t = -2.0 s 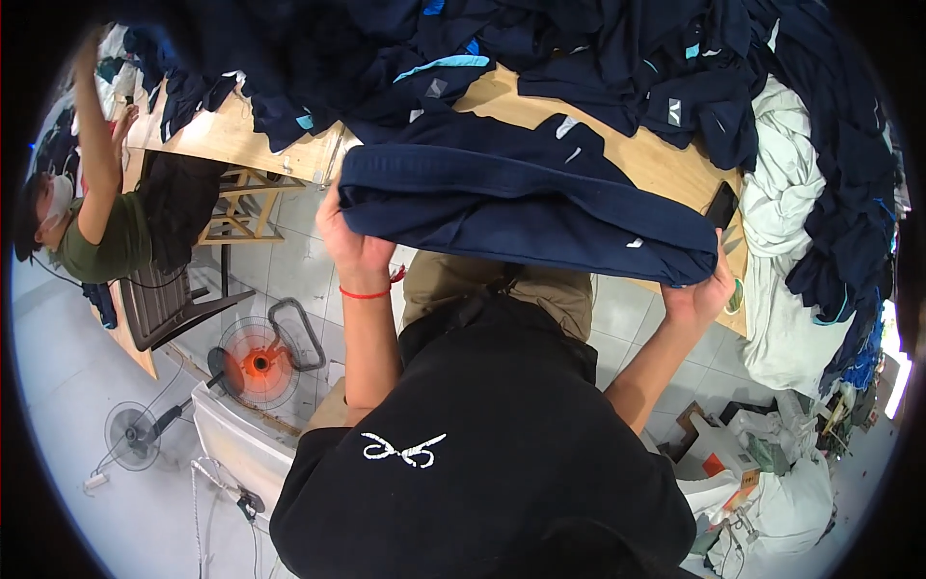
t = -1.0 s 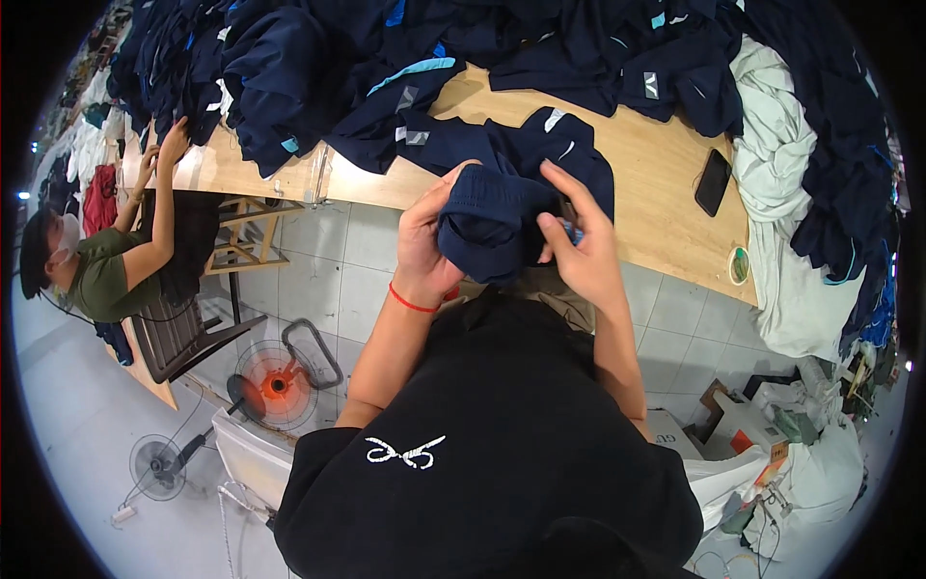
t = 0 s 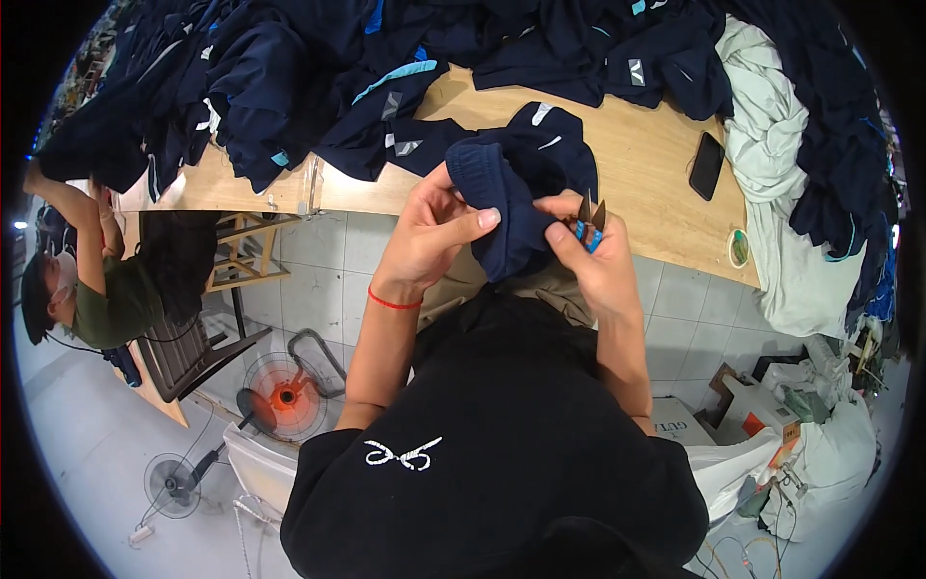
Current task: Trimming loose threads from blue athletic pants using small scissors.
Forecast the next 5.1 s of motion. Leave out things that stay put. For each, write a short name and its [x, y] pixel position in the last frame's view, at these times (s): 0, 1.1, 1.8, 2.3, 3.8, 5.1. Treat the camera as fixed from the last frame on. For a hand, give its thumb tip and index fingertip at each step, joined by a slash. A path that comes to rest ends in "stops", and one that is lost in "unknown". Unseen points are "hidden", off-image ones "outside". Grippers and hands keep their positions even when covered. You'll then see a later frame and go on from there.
navy blue athletic pants: [509, 188] [498, 193] [528, 181] [506, 190] [517, 215] [522, 193]
small blue-handled thread scissors: [587, 227] [622, 213] [639, 159] [597, 227] hidden [743, 261]
left hand: [489, 216]/[493, 161] [447, 201]/[464, 159] [524, 228]/[535, 172] [468, 202]/[493, 170] [476, 229]/[482, 198] [371, 181]/[322, 170]
right hand: [548, 226]/[540, 208] [572, 195]/[561, 178] [604, 158]/[592, 160] [566, 207]/[575, 187] [643, 228]/[626, 235] [717, 212]/[737, 238]

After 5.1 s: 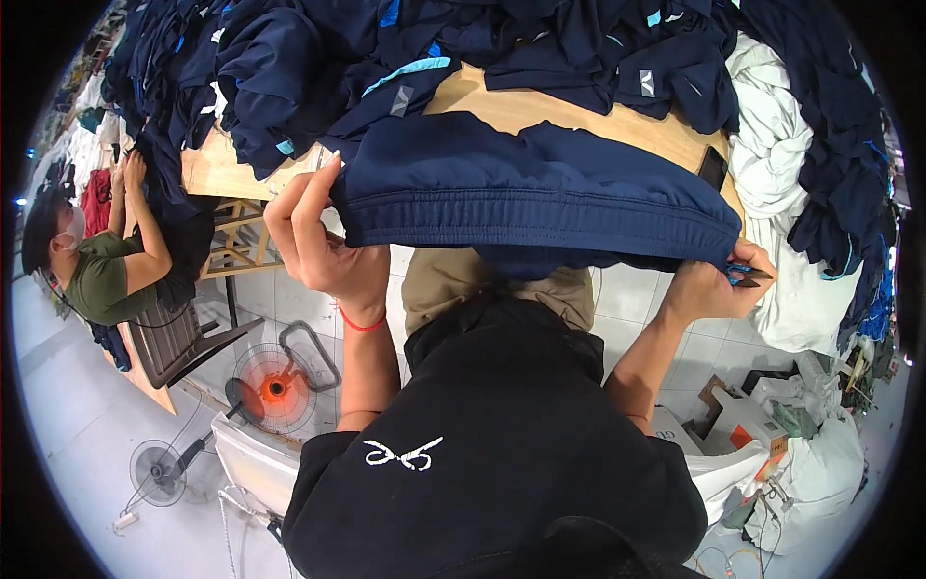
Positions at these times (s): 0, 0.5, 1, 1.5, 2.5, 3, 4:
navy blue athletic pants: [532, 195] [514, 197] [512, 179] [530, 179] [525, 173] [556, 159] [595, 164]
small blue-handled thread scissors: [744, 274] [759, 270] [670, 207] [663, 182] [647, 179] [651, 192] [709, 189]
left hand: [380, 174]/[331, 160] [371, 177]/[316, 162] [399, 182]/[396, 146] [442, 170]/[430, 168] [427, 128]/[414, 148] [536, 173]/[538, 159] [548, 185]/[550, 141]
right hand: [720, 224]/[739, 251] [737, 222]/[753, 247] [646, 204]/[659, 192] [645, 178]/[648, 152] [629, 167]/[634, 155] [629, 173]/[616, 166] [684, 171]/[685, 168]

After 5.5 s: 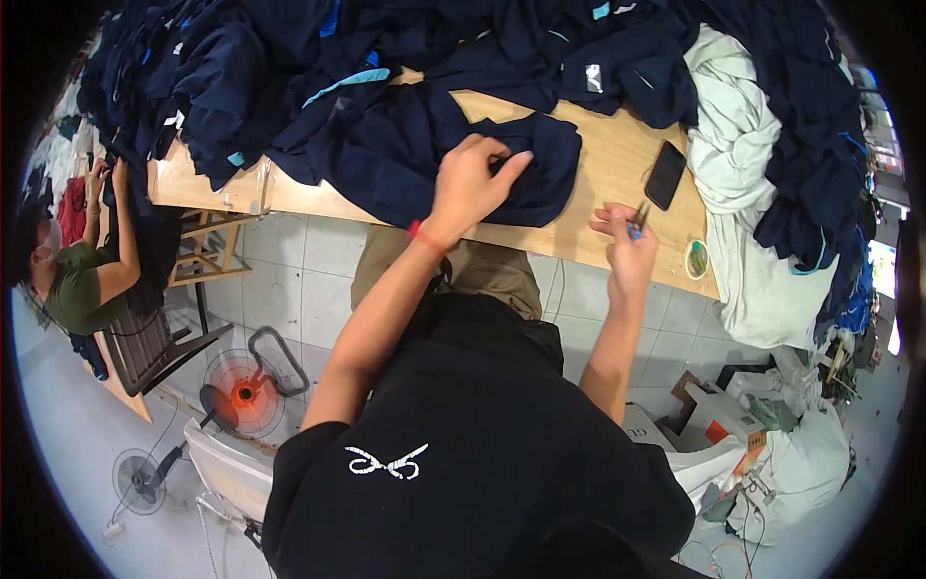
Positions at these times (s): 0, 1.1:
navy blue athletic pants: [434, 162] [440, 189]
small blue-handled thread scissors: [638, 223] [528, 199]
left hand: [520, 161]/[505, 153] [445, 251]/[430, 166]
right hand: [619, 209]/[610, 208] [507, 209]/[501, 185]

